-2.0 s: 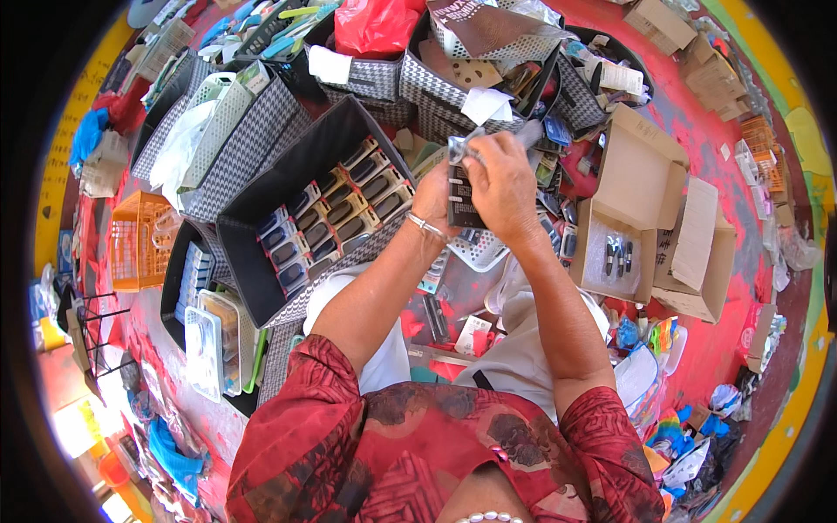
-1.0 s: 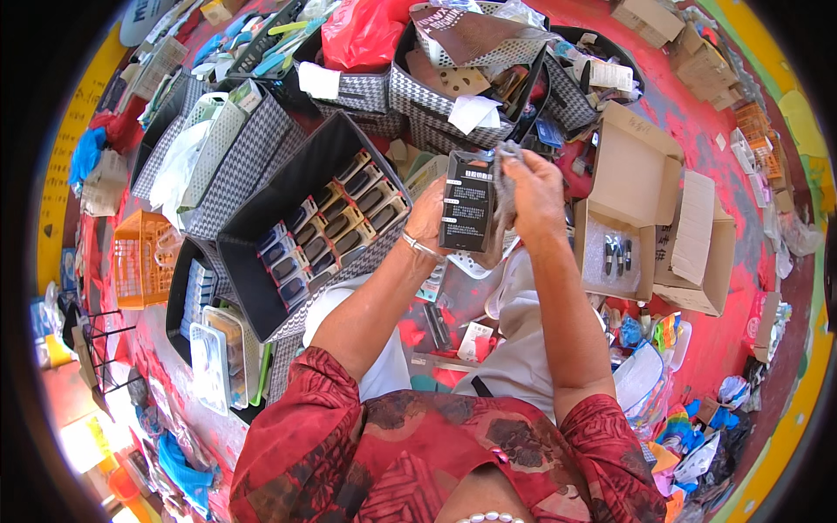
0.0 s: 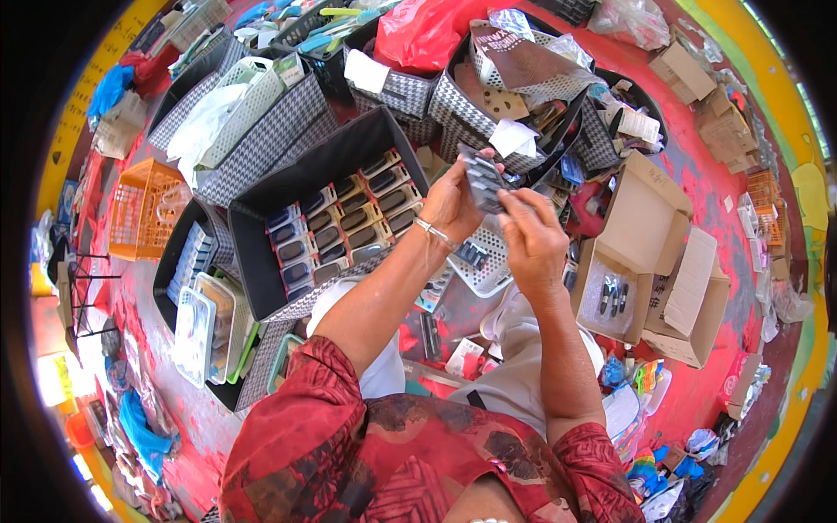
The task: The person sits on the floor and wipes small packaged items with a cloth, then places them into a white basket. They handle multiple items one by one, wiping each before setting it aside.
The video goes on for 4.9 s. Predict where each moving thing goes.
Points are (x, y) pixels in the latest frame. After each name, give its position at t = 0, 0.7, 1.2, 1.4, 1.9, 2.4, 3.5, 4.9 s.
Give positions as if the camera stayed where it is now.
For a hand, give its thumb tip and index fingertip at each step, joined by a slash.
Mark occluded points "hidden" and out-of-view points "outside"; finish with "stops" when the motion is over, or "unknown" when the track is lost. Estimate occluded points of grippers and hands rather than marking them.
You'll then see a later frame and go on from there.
grey cloth: (504, 209) (547, 242) (584, 202) (564, 231) (516, 250) (526, 249) (522, 246) (518, 249)
carded blister pack with black oval item: (481, 180) (518, 208) (548, 216) (497, 164) (331, 149) hidden hidden (319, 200)
left hand: (468, 157)/(492, 153) (507, 202)/(517, 204) (538, 214)/(545, 215) (487, 168)/(497, 163) (332, 149)/(332, 144) (341, 197)/(334, 205) (346, 214)/(345, 202) (317, 191)/(317, 192)
right hand: (506, 219)/(508, 193) (561, 192)/(549, 199) (595, 179)/(599, 170) (593, 185)/(586, 184) (564, 180)/(554, 206) (570, 189)/(562, 217) (560, 193)/(553, 220) (558, 196)/(549, 220)

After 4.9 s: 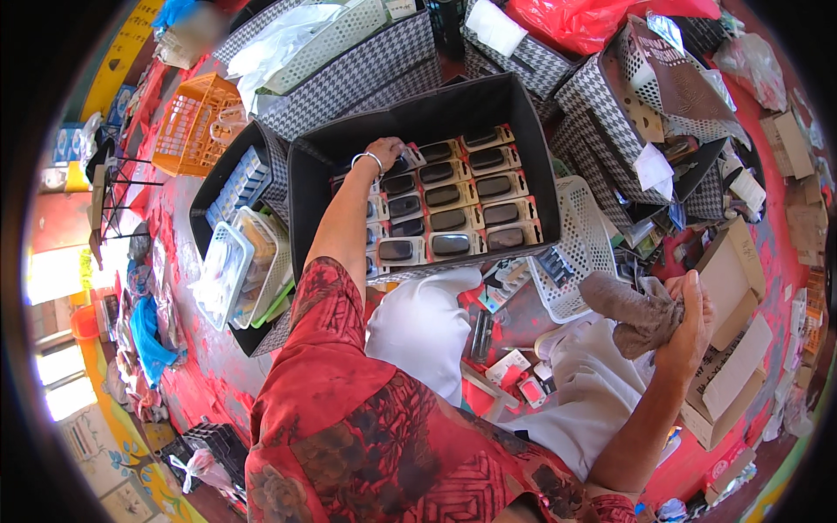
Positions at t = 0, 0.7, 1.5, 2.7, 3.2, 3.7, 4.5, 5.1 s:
grey cloth: (636, 314) (630, 311) (630, 312) (633, 311) (631, 310) (639, 316) (680, 302) (719, 269)
left hand: (402, 146)/(401, 146) (367, 140)/(376, 133) (391, 165)/(400, 152) (423, 157)/(427, 150) (415, 168)/(423, 157) (402, 182)/(408, 170) (612, 193)/(622, 217) (645, 233)/(654, 238)
right hand: (697, 274)/(678, 296) (692, 274)/(675, 296) (691, 273)/(673, 295) (692, 273)/(675, 297) (690, 273)/(673, 295) (703, 275)/(686, 297) (686, 254)/(670, 254) (748, 276)/(736, 269)

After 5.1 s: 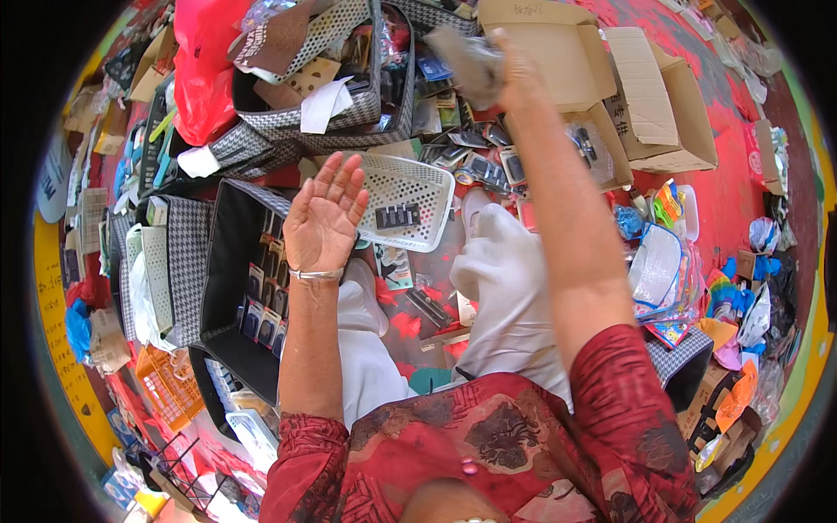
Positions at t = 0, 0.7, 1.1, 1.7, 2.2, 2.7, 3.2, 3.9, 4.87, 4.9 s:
grey cloth: (468, 65) (497, 148) (506, 179) (423, 175) (352, 162) (403, 127) (292, 211) (366, 160) (315, 188) (298, 208)
carded blister pack with black oval item: (484, 169) (469, 152) (462, 145) (223, 246) (221, 316) (246, 279) (254, 227) (246, 240) (259, 227) (258, 228)
left hand: (308, 179)/(342, 155) (319, 205)/(337, 195) (337, 205)/(356, 198) (282, 173)/(327, 134) (299, 170)/(353, 152) (300, 182)/(348, 163) (266, 191)/(297, 172) (265, 190)/(320, 159) (267, 178)/(293, 154) (268, 176)/(293, 152)
right hand: (495, 31)/(484, 42) (430, 157)/(426, 155) (493, 156)/(490, 155) (405, 137)/(397, 134) (351, 125)/(344, 116) (389, 61)/(394, 64) (325, 238)/(311, 223) (357, 133)/(362, 127) (316, 183)/(313, 176) (304, 206)/(300, 196)

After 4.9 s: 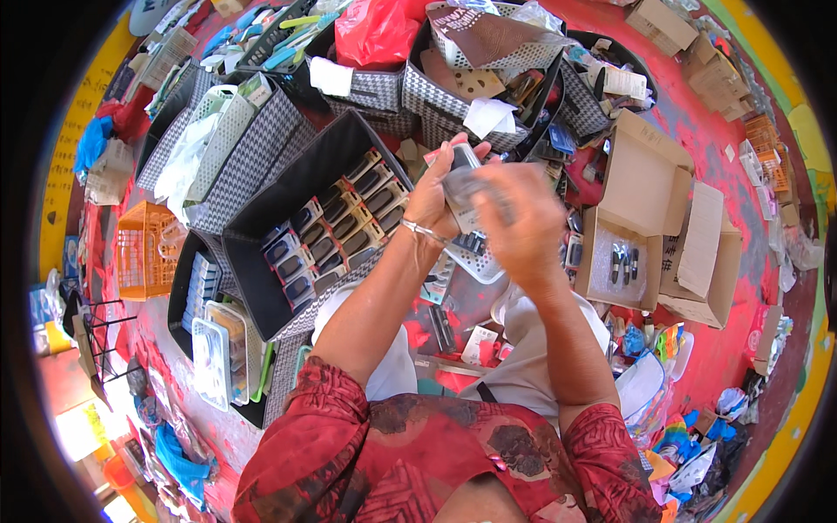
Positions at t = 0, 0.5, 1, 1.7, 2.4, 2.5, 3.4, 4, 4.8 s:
grey cloth: (481, 191) (502, 186) (499, 188) (497, 186) (519, 254) (506, 259) (459, 164) (472, 171) (462, 191)
carded blister pack with black oval item: (460, 183) (464, 187) (472, 195) (474, 195) (466, 183) (472, 186) (466, 230) (461, 207) (470, 176)
left hand: (444, 142)/(468, 138) (440, 143)/(463, 144) (437, 150)/(483, 154) (441, 154)/(487, 156) (432, 152)/(474, 150) (434, 149)/(475, 148) (465, 170)/(500, 171) (445, 166)/(482, 168) (458, 155)/(489, 150)
right hand: (488, 193)/(490, 183) (511, 187)/(514, 185) (505, 186)/(508, 185) (505, 183)/(510, 180) (491, 211)/(496, 213) (482, 222)/(482, 215) (472, 179)/(477, 160) (466, 176)/(477, 167) (471, 195)/(477, 188)

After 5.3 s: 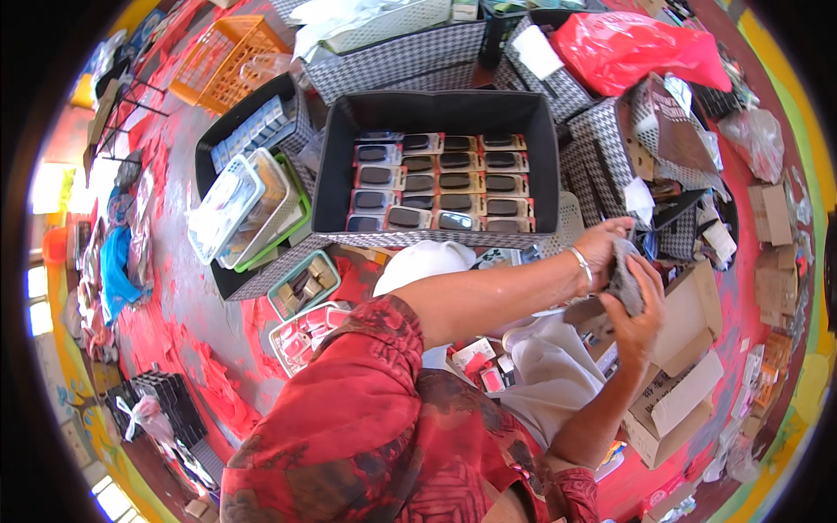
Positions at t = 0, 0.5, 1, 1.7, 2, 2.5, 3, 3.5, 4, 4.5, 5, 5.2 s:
grey cloth: (628, 277) (631, 318) (647, 274) (660, 276) (650, 274) (640, 283) (599, 297) (640, 318) (646, 278) (643, 289) (624, 258) (639, 296)
carded blister pack with black oval item: (617, 261) (641, 273) (623, 249) (625, 249) (623, 248) (618, 258) (619, 216) (628, 277) (605, 256) (599, 225) (606, 241) (643, 237)
left hand: (626, 225)/(633, 223) (646, 258)/(642, 258) (629, 245)/(624, 237) (628, 262)/(627, 244) (625, 264)/(628, 244) (621, 271)/(623, 251) (608, 203)/(611, 203) (630, 264)/(625, 245) (617, 230)/(622, 244) (601, 207)/(610, 212) (616, 240)/(619, 241) (641, 260)/(635, 247)
right hand: (606, 297)/(630, 261) (672, 288)/(669, 275) (662, 262)/(668, 258) (662, 282)/(667, 275) (654, 281)/(659, 273) (648, 281)/(645, 274) (618, 272)/(621, 268) (668, 277)/(659, 277) (666, 264)/(669, 264) (663, 277)/(669, 274) (635, 252)/(637, 267) (670, 258)/(656, 263)

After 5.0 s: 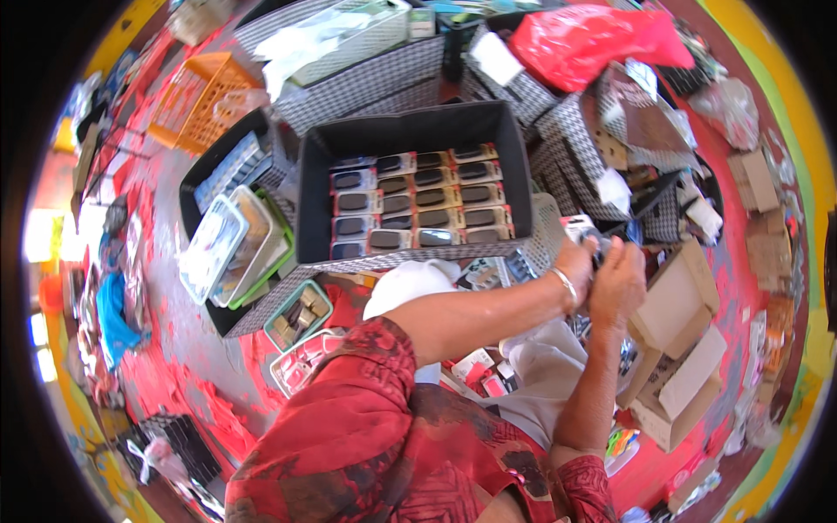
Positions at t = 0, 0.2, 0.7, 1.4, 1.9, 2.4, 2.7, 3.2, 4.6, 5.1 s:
grey cloth: (604, 251) (626, 286) (617, 288) (604, 291) (602, 301) (606, 301) (613, 299) (652, 296) (571, 249) (548, 248)
carded blister pack with black oval item: (585, 237) (621, 227) (541, 198) (432, 170) (395, 220) (390, 224) (390, 224) hidden hidden hidden
left hand: (594, 234)/(597, 234) (622, 250)/(614, 238) (627, 260)/(624, 223) (424, 190)/(435, 153) (391, 238)/(403, 205) (373, 231)/(385, 216) (368, 230)/(381, 214) (535, 201)/(545, 180) (572, 231)/(575, 236) (553, 228)/(552, 234)
right hand: (614, 243)/(619, 258) (652, 244)/(639, 250) (661, 252)/(654, 234) (636, 251)/(622, 254) (635, 260)/(623, 266) (641, 261)/(628, 267) (645, 264)/(632, 268) (693, 279)/(687, 281) (570, 329)/(588, 318) (592, 328)/(595, 326)

